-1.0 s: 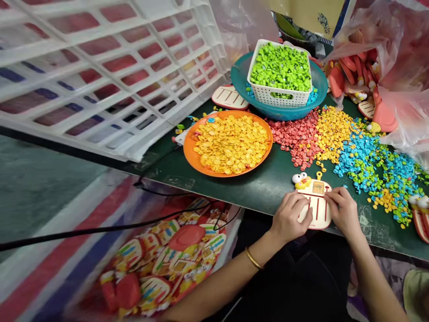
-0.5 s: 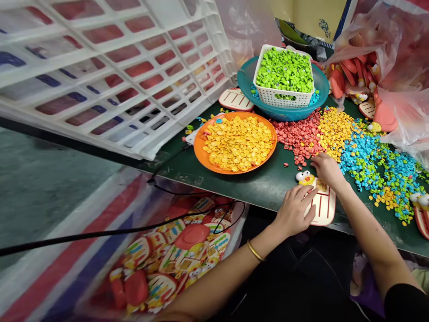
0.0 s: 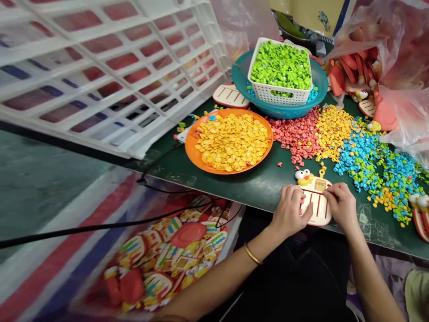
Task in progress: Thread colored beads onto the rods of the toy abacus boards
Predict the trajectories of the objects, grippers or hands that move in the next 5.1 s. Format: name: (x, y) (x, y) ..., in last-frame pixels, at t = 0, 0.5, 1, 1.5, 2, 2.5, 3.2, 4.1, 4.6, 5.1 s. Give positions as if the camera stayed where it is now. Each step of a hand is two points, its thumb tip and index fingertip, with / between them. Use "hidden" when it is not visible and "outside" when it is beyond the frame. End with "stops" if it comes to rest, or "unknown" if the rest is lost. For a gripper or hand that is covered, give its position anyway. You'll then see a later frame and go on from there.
left hand: (310, 203)/(305, 200) (312, 207)/(318, 198) (310, 202)/(309, 193) (312, 204)/(320, 193) (310, 201)/(309, 193) (312, 200)/(315, 184) (317, 206)/(318, 193) (318, 206)/(312, 197) (318, 204)/(310, 200) (318, 204)/(328, 194)
right hand: (325, 189)/(322, 192) (299, 163)/(298, 167) (328, 194)/(320, 194) (329, 168)/(327, 171) (329, 182)/(322, 182) (309, 162)/(307, 162) (302, 164)/(301, 165) (330, 183)/(322, 180) (324, 192)/(317, 192) (318, 158)/(316, 160)

